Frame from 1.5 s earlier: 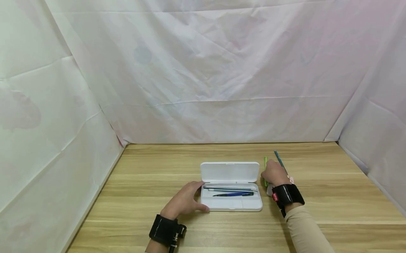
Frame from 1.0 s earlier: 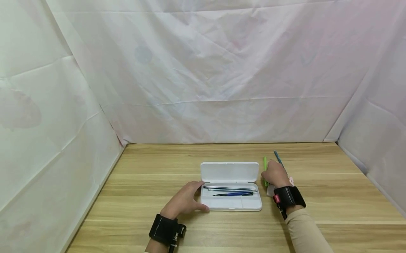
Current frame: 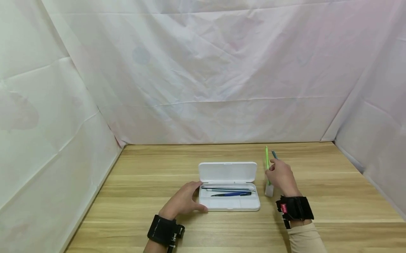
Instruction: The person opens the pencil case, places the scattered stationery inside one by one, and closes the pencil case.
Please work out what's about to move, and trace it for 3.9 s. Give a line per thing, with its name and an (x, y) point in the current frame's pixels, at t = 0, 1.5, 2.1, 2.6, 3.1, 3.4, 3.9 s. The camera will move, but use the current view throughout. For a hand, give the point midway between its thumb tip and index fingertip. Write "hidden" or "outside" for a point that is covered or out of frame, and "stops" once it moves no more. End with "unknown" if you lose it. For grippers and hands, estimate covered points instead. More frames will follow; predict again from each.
lime green pen: (268, 165) (279, 154) (279, 149) (277, 147) (273, 148) (268, 149) hidden
right hand: (271, 166) (281, 157) (280, 154) (278, 152) (274, 152) (269, 154) unknown

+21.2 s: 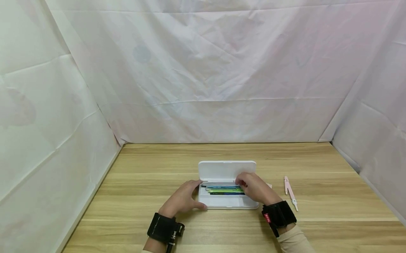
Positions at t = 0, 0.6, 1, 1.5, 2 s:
right hand: (239, 188) (239, 186) (242, 186) (253, 184) unknown

